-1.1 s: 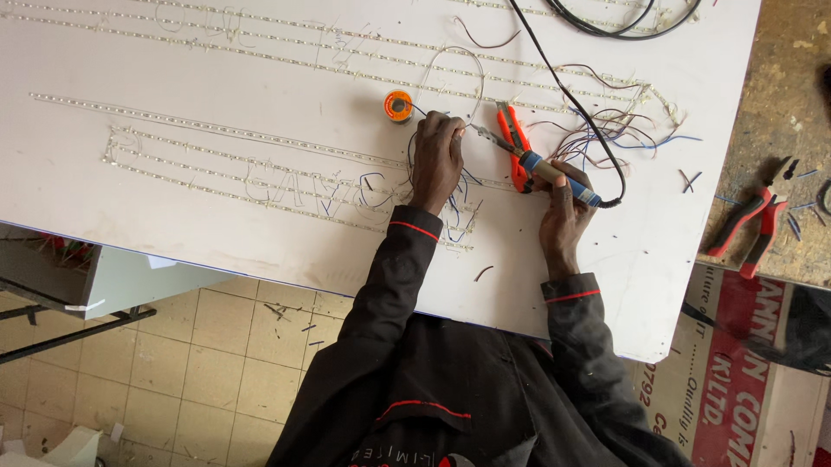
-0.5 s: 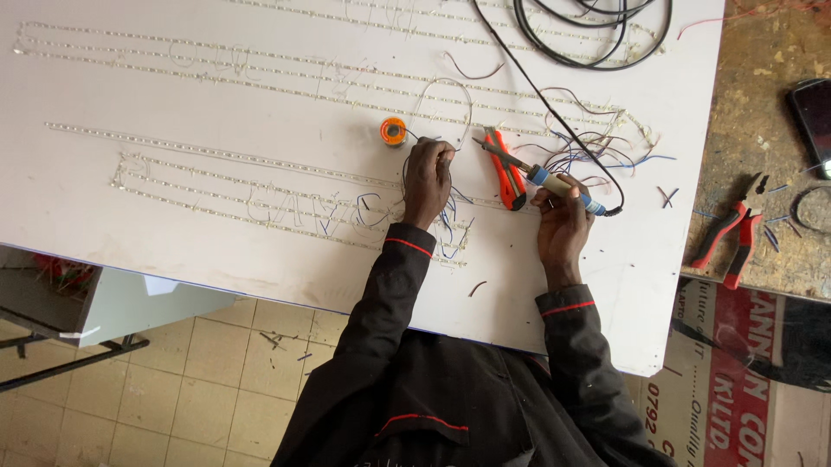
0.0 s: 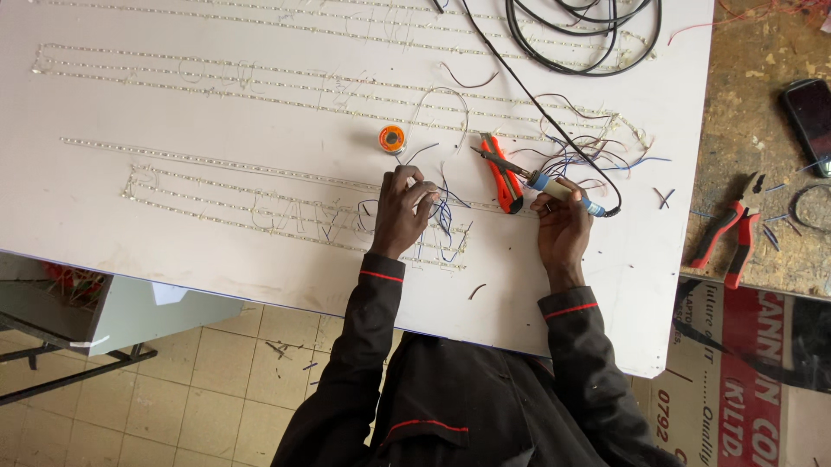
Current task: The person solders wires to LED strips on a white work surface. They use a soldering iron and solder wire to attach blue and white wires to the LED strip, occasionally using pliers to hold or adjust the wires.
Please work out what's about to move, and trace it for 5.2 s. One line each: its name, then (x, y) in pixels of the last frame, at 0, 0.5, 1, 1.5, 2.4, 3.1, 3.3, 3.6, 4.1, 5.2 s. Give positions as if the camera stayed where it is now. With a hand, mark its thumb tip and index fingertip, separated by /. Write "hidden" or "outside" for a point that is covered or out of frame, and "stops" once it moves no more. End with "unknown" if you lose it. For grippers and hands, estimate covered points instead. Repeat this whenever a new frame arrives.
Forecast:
blue-handled soldering iron: (544, 183) (573, 167) (551, 177) (532, 187) (522, 187) stops
short brown and white wire: (467, 86) (496, 76) (476, 93) (449, 159) stops
left hand: (436, 193)/(433, 191) (490, 91)/(493, 84) (472, 91)/(473, 93) (449, 163)/(452, 163) (448, 158)/(451, 159) (451, 156)/(451, 157) stops
right hand: (576, 194)/(561, 178) (600, 189)/(585, 172) (586, 195)/(570, 174) (560, 195)/(548, 179) (541, 195)/(535, 179) stops

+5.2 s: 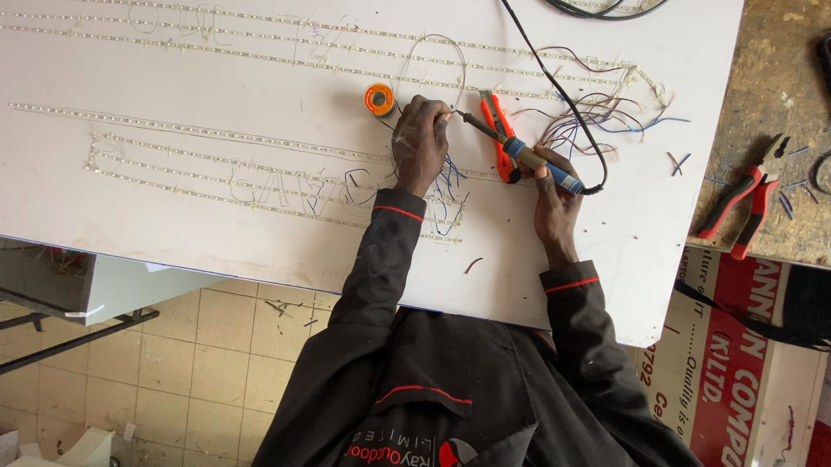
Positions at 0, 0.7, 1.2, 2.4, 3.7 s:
blue-handled soldering iron: (525, 154) (535, 148) (538, 145) (561, 131) (614, 133)
short brown and white wire: (445, 115) (442, 123) (444, 140) (461, 98) (567, 138)
left hand: (448, 112)/(448, 115) (444, 112)/(443, 118) (438, 164)/(434, 161) (468, 97)/(467, 102) (570, 144)/(570, 146)
right hand: (540, 168)/(538, 146) (560, 163)/(552, 141) (567, 161)/(560, 138) (597, 161)/(584, 131) (642, 169)/(630, 141)

